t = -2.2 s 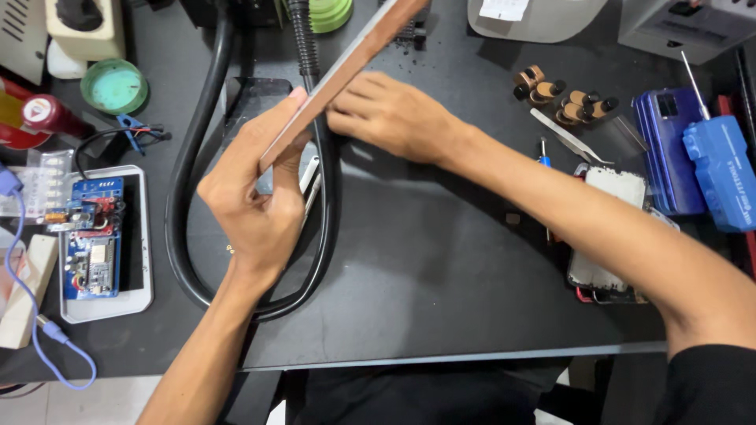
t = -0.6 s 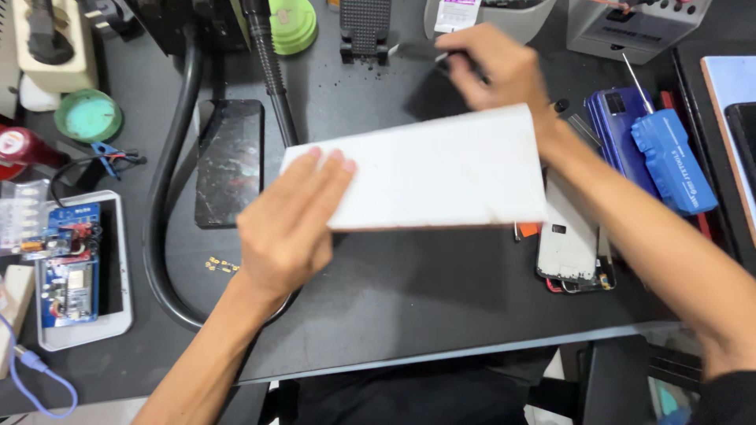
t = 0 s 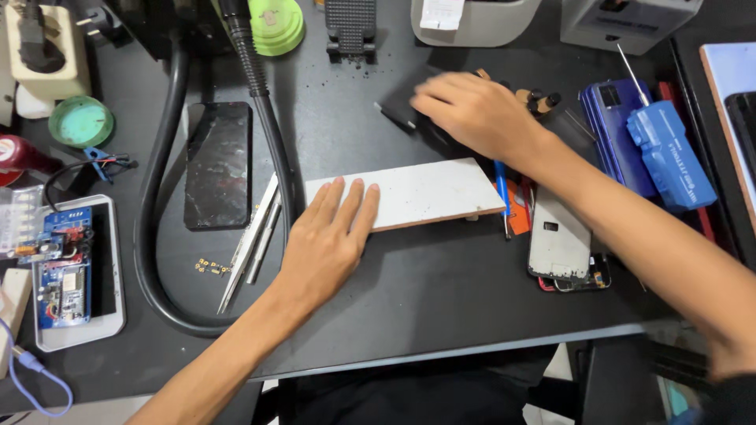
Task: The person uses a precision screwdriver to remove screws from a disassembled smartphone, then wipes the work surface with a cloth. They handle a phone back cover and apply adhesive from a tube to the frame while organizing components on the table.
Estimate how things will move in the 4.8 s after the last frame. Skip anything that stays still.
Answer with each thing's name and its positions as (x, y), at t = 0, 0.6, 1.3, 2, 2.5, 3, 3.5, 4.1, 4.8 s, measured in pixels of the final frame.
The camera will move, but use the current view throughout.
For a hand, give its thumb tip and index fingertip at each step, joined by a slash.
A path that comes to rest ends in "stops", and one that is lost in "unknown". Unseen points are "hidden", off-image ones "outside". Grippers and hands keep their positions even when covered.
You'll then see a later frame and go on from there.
white rectangular tile: (404, 197) (415, 202) (415, 203) (414, 209) (412, 200) (403, 192) (394, 187) (400, 171) (398, 220)
black cloth: (419, 118) (388, 117) (412, 134) (396, 132) (321, 87) (358, 66) hidden hidden hidden
small phone speaker part: (471, 218) (471, 218) (471, 218) (471, 218) (471, 218) (471, 218) (471, 218) (460, 223) (488, 114)
left hand: (353, 225)/(369, 184) (365, 237)/(382, 189) (372, 235)/(383, 188) (394, 255)/(385, 199) (389, 247)/(383, 193) (391, 235)/(376, 187) (375, 232)/(379, 166) (366, 211)/(369, 159) (369, 268)/(387, 203)
right hand: (431, 112)/(419, 100) (417, 130)/(408, 118) (421, 135)/(411, 109) (404, 131)/(394, 111) (324, 83)/(322, 62) (346, 51)/(348, 21) (485, 198)/(484, 193) (459, 241)/(480, 233) (477, 98)/(495, 99)

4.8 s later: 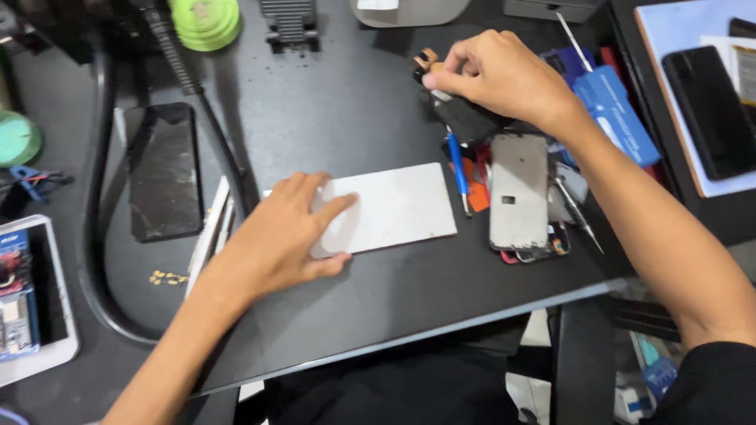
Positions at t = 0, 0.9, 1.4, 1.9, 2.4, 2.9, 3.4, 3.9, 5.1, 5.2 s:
white rectangular tile: (364, 211) (376, 222) (373, 217) (373, 217) (373, 216) (373, 217) (371, 215) (360, 208) (351, 215) (351, 215)
black cloth: hidden (244, 129) (237, 71) (314, 97) (331, 116) (349, 136) stops
small phone speaker part: (441, 96) (415, 113) stops
gray phone frame: (519, 191) (519, 191) (519, 191) (519, 191) (519, 191) (519, 191) (519, 191) (519, 191) (418, 216) (410, 228)
left hand: (340, 262)/(351, 195) (400, 261)/(381, 205) (402, 256)/(382, 197) (400, 253)/(379, 195) (407, 254)/(377, 194) (406, 253)/(377, 194) (400, 255)/(373, 197) (319, 227)/(351, 190) (397, 213)/(401, 193) (390, 222)/(390, 196)
right hand: (431, 80)/(450, 79) (292, 142)/(272, 127) (281, 70)/(264, 55) (332, 77)/(313, 63) (289, 148)/(262, 101) (271, 119)/(257, 80) (333, 104)/(313, 85) (565, 156)/(576, 135) (429, 300)/(459, 253) (424, 300)/(447, 259)

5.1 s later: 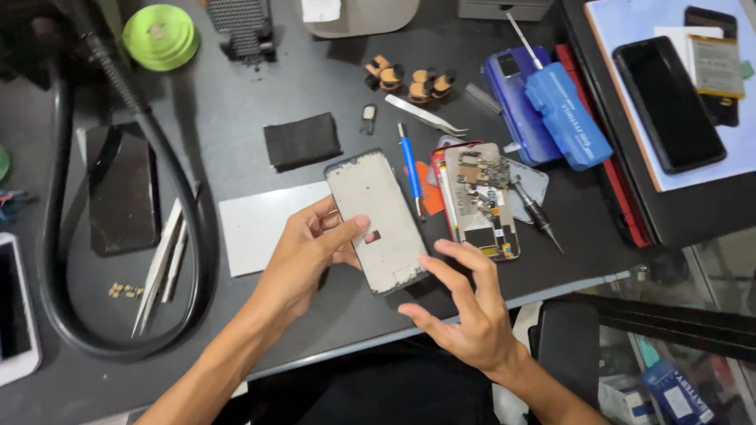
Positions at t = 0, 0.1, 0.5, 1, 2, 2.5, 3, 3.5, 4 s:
gray phone frame: (378, 222) (371, 235) (331, 234) (335, 232) (328, 275) (349, 265) (348, 265) (349, 267) (331, 248)
blue pry tool: (411, 169) (411, 169) (411, 169) (408, 144) (467, 236) (428, 277) (387, 228) (344, 253) (370, 269)
left hand: (365, 220)/(374, 200) (360, 230)/(364, 204) (323, 226)/(303, 180) (330, 236)/(308, 193) (284, 316)/(352, 250) (328, 246)/(392, 261) (327, 243)/(392, 260) (335, 244)/(396, 263) (312, 224)/(384, 235)
right hand: (403, 306)/(428, 258) (400, 306)/(418, 264) (405, 293)/(415, 260) (401, 178)/(406, 141) (481, 242)/(499, 227) (426, 265)/(441, 251) (415, 237)/(412, 222) (389, 250)/(380, 238) (393, 262)/(400, 248)

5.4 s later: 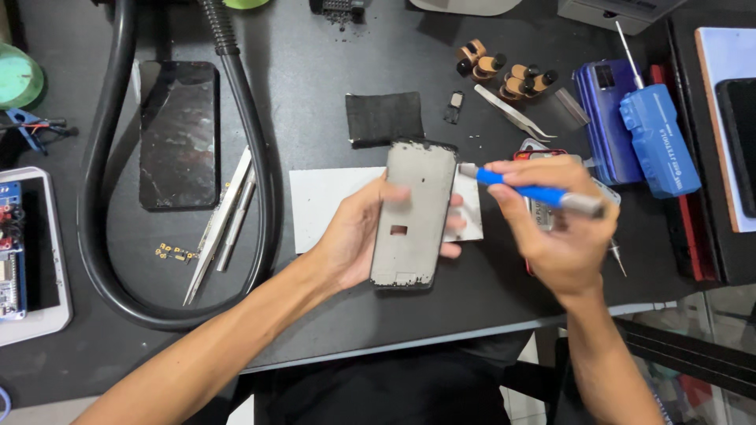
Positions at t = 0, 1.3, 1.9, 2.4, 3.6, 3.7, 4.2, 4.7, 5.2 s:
gray phone frame: (415, 215) (411, 212) (409, 209) (412, 207) (411, 207) (409, 211) (402, 187) (379, 166) (390, 185)
blue pry tool: (529, 190) (432, 266) (461, 183) (435, 231) (527, 147) (499, 146) (544, 202) (430, 282) (436, 277)
left hand: (402, 189)/(437, 175) (392, 154)/(443, 141) (395, 155)/(451, 176) (388, 160)/(431, 147) (391, 151)/(437, 130) (392, 153)/(435, 136) (373, 131)/(434, 140) (340, 116)/(382, 79) (361, 135)/(406, 106)
right hand: (496, 193)/(514, 181) (437, 216)/(433, 211) (445, 208)/(441, 186) (414, 234)/(415, 223) (487, 156)/(493, 147) (489, 155)/(500, 146) (477, 205)/(483, 200) (456, 274)/(426, 286) (430, 281)/(424, 283)

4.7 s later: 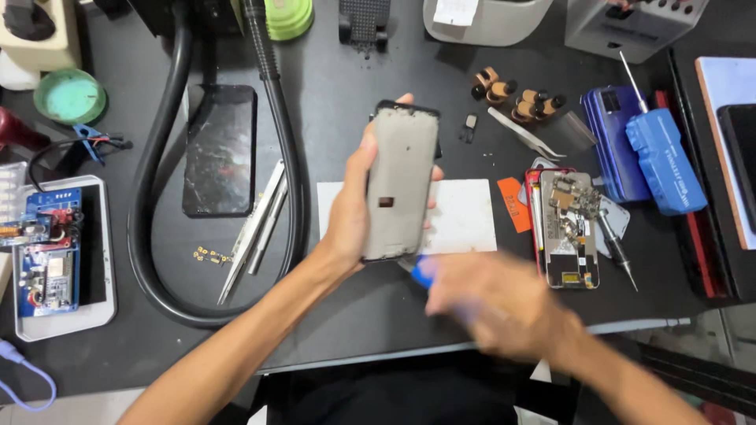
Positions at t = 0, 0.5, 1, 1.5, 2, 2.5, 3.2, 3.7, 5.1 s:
gray phone frame: (399, 182) (408, 200) (418, 204) (403, 193) (410, 202) (400, 207) (408, 213) (404, 209) (422, 209)
blue pry tool: (446, 293) (453, 287) (515, 159) (440, 232) (455, 251) (459, 276) (471, 202) (509, 147) (454, 233)
left hand: (366, 135)/(403, 102) (383, 153)/(425, 127) (394, 154)/(436, 128) (378, 139)/(414, 110) (385, 153)/(425, 127) (374, 156)/(412, 133) (387, 165)/(425, 143) (381, 155)/(424, 137) (396, 170)/(436, 142)
right hand: (471, 286)/(443, 296) (447, 291)/(442, 292) (490, 177)/(507, 163) (430, 238)/(433, 242) (447, 268)/(447, 264) (461, 282)/(457, 277) (442, 202)/(457, 188) (471, 151)/(478, 147) (451, 238)/(446, 239)

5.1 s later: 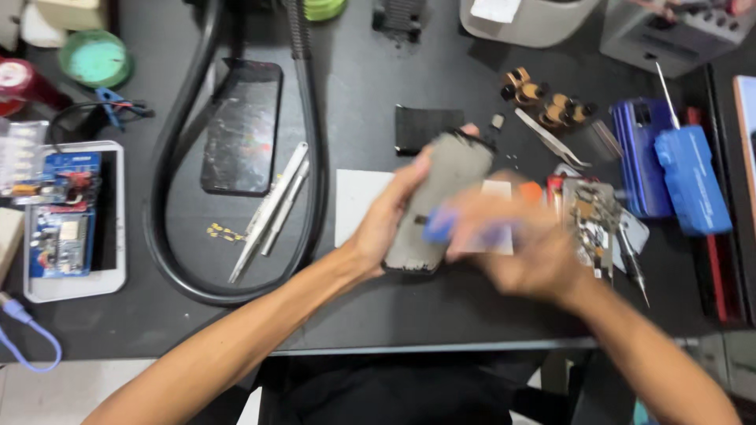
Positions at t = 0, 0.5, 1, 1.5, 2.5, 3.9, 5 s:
black cloth: (425, 126) (425, 126) (425, 126) (425, 126) (425, 126) hidden (374, 210)
gray phone frame: (438, 203) (425, 196) (422, 202) (422, 199) (382, 161) (398, 173) (366, 167)
blue pry tool: (470, 230) (456, 245) (509, 164) (512, 183) (524, 218) (534, 212) (534, 212)
left hand: (417, 161)/(458, 137) (407, 143)/(448, 116) (404, 152)/(444, 135) (399, 153)/(434, 133) (341, 105)/(404, 93) (374, 119)/(431, 147) (333, 116)/(389, 126)
right hand: (466, 235)/(462, 235) (469, 241)/(444, 258) (485, 171)/(495, 159) (488, 183)/(499, 171) (507, 219)/(534, 161) (447, 294)/(408, 273) (406, 242)/(373, 214)

